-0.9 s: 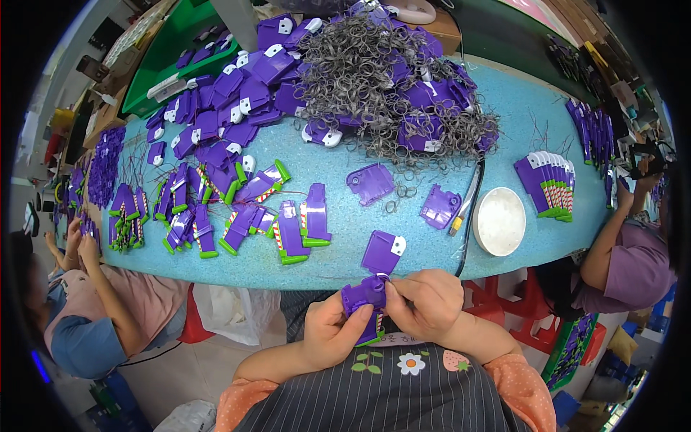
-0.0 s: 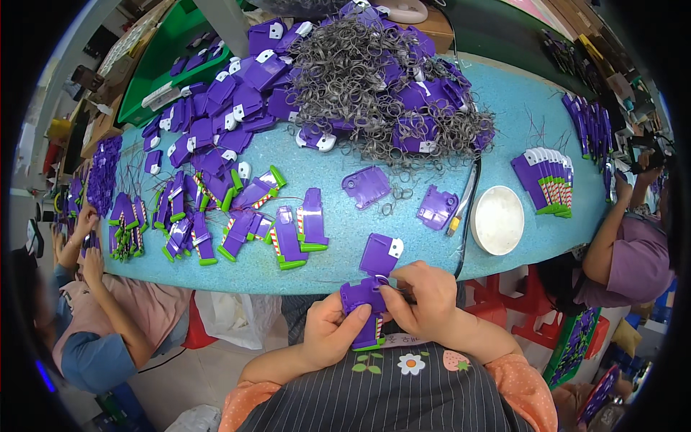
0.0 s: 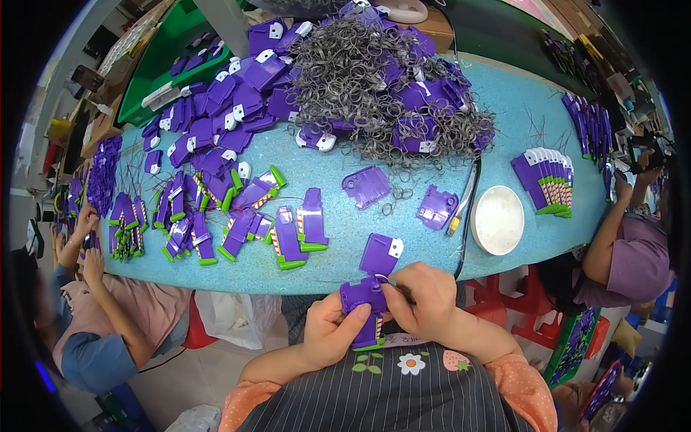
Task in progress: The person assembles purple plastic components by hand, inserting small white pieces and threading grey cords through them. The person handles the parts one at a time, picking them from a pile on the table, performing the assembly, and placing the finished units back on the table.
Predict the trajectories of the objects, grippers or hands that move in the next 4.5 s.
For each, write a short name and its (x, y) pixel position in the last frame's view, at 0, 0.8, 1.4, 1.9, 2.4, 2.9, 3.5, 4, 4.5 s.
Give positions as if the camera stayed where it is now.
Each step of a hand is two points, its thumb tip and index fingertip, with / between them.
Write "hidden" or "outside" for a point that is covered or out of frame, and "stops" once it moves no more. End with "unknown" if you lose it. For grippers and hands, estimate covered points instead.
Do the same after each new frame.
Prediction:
purple toy wing with green tip and wire: (365, 310) (369, 308) (358, 300) (387, 322) (358, 293) (362, 298) (352, 298) (398, 270) (399, 254)
grey metal torsion spring: (403, 193) (403, 193) (403, 193) (403, 193) (403, 193) (403, 193) (441, 222) (462, 249) (474, 252)
grey metal torsion spring: (387, 208) (387, 208) (387, 208) (387, 208) (387, 208) (387, 208) (404, 220) (435, 249) hidden
left hand: (366, 307)/(377, 293) (371, 314)/(378, 297) (365, 307)/(362, 286) (388, 333)/(395, 312) (365, 297)/(355, 278) (363, 304)/(371, 281) (350, 300)/(354, 275) (389, 258)/(405, 229) (398, 230)/(412, 225)
right hand: (389, 287)/(395, 283) (392, 292)/(403, 292) (380, 277)/(387, 249) (430, 202)/(432, 202) (381, 287)/(366, 267) (391, 288)/(387, 289) (458, 228)/(463, 224) (475, 253)/(473, 253) (486, 252)/(487, 254)

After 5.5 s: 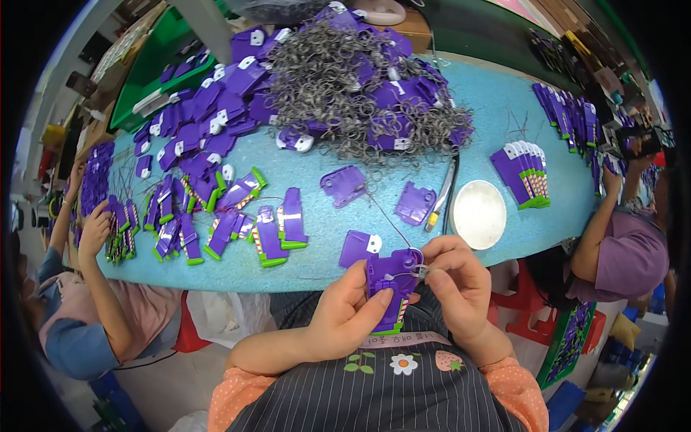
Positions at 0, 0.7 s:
purple toy wing with green tip and wire: (391, 287) (393, 320)
grey metal torsion spring: (419, 272) (418, 311)
left hand: (388, 293)/(403, 268) (385, 327)/(403, 310)
right hand: (432, 276)/(431, 272) (426, 296)/(428, 292)

